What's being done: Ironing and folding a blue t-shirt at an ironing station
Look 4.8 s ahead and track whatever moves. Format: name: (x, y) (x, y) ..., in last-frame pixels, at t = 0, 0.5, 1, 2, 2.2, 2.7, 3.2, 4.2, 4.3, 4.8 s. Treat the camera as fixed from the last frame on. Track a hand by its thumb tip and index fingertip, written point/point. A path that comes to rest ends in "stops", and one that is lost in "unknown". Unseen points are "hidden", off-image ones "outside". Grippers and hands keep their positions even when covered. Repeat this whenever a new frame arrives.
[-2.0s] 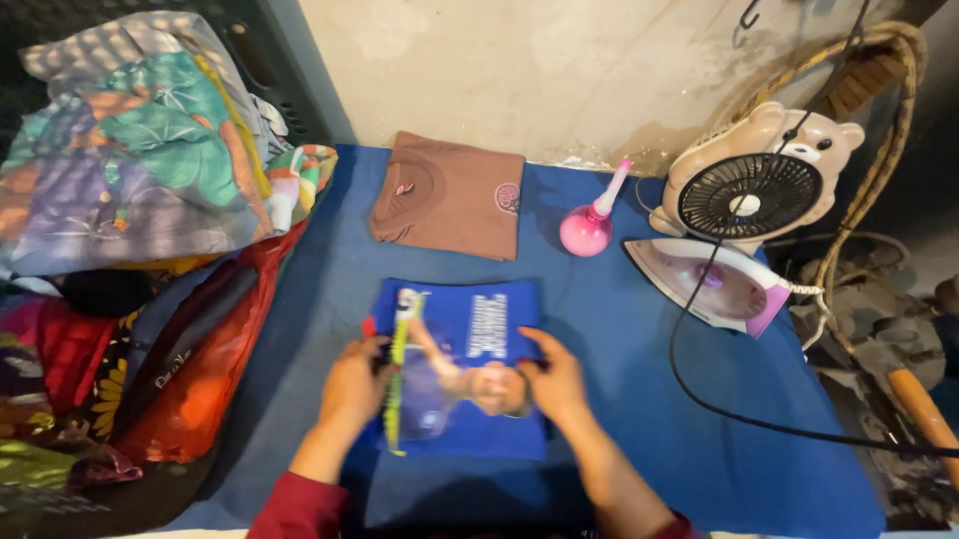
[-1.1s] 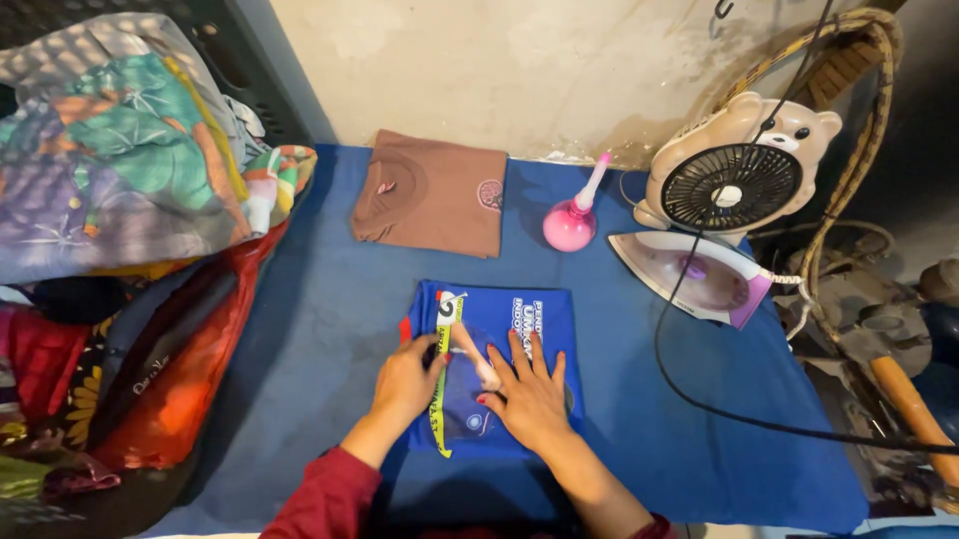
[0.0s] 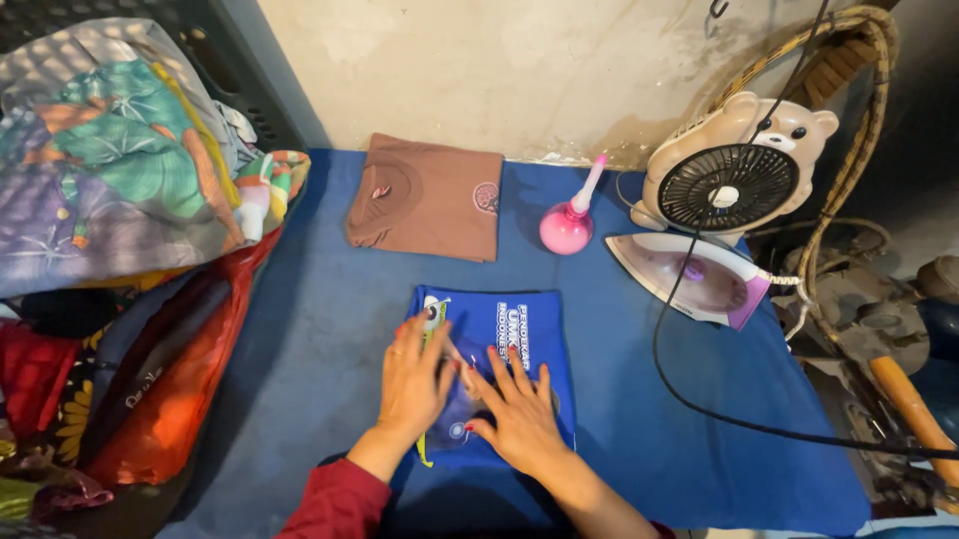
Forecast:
white and purple clothes iron: (691, 277) (691, 277) (693, 326) (500, 401) (489, 379) (486, 394) (539, 354) (655, 356) stops
left hand: (453, 360)/(447, 320) (466, 431)/(458, 349) (439, 478)/(445, 386) (442, 454)/(435, 419) (444, 474)/(440, 449) (419, 461)/(424, 453) (484, 399)/(466, 347) (425, 458)/(433, 448) (427, 468)/(434, 448) (437, 371)/(439, 363)
right hand: (469, 427)/(466, 369) (718, 278)/(735, 241) (712, 311)/(724, 295) (532, 403)/(534, 370) (504, 375)/(513, 339) (494, 389)/(500, 354) (558, 347)/(568, 319) (598, 404)/(603, 378) (580, 392)/(587, 375) (534, 334)/(547, 325)

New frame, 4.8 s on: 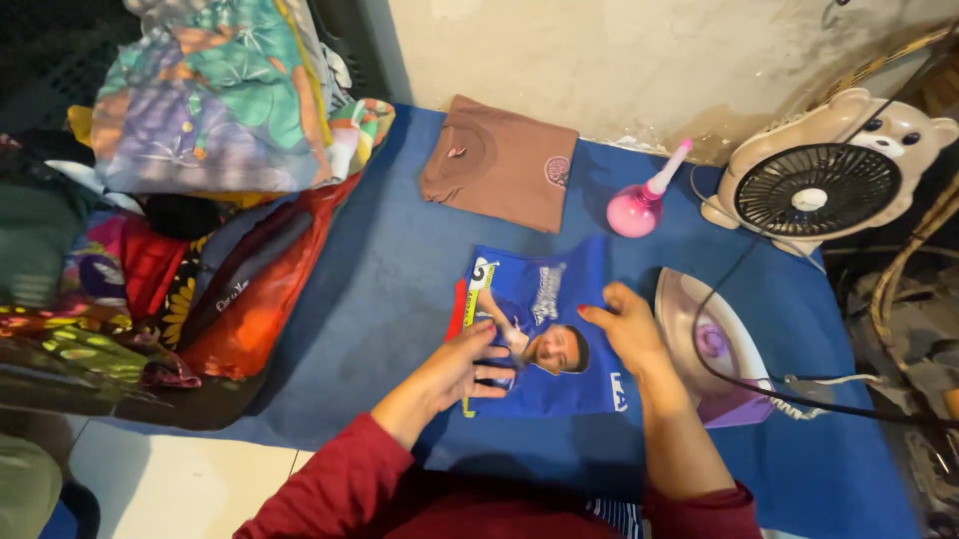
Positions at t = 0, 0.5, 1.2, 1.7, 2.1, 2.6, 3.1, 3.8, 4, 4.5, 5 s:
blue printed t-shirt with red collar: (542, 329) (523, 301) (513, 321) (513, 321) (513, 321) (513, 321) (513, 321) (513, 321) (513, 321) (525, 319) (553, 119)
white and purple clothes iron: (710, 347) (710, 347) (710, 347) (694, 340) (643, 379) (522, 307) (518, 357) (604, 310) (622, 327) (709, 322) (713, 325)
left hand: (492, 328)/(490, 324) (419, 240)/(462, 256) (516, 402)/(526, 341) (538, 425)/(553, 380) (487, 370)/(493, 347) (459, 368)/(457, 348) (445, 329)/(430, 299) (494, 339)/(485, 306) (461, 347)/(428, 298) (495, 327)/(492, 322) (530, 134)/(531, 111)
right hand: (587, 310)/(601, 303) (513, 380)/(518, 373) (640, 368)/(651, 338) (713, 338)/(732, 316) (678, 389)/(686, 340) (532, 304)/(532, 267) (530, 353)/(522, 311) (628, 311)/(634, 274) (649, 331)/(654, 293) (735, 315)/(751, 292) (733, 327)/(764, 297)

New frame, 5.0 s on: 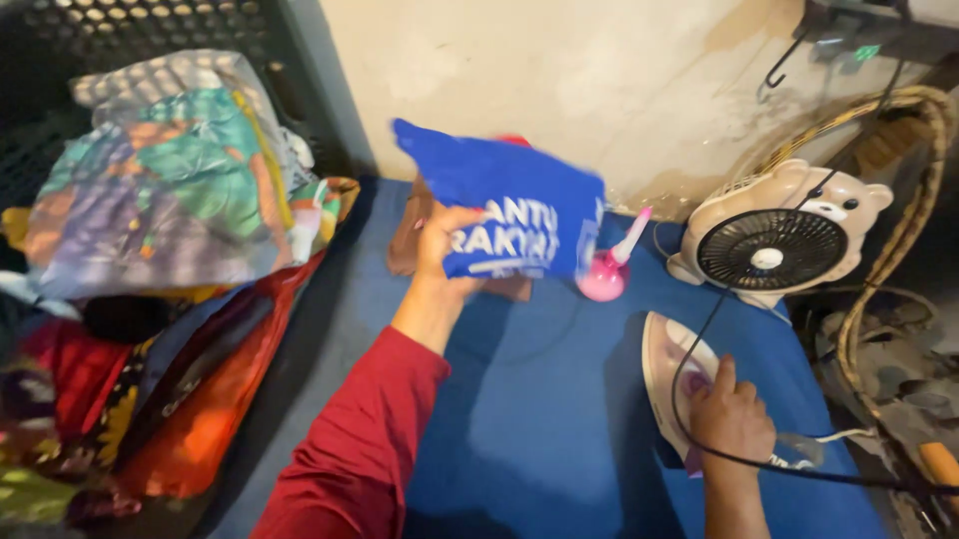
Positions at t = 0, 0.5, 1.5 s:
blue printed t-shirt with red collar: (506, 207) (470, 227) (476, 234)
left hand: (487, 215)/(487, 192) (488, 273)/(467, 266) (499, 210)/(479, 181)
right hand: (704, 388)/(731, 357) (713, 388)/(729, 357) (799, 353)/(790, 323)

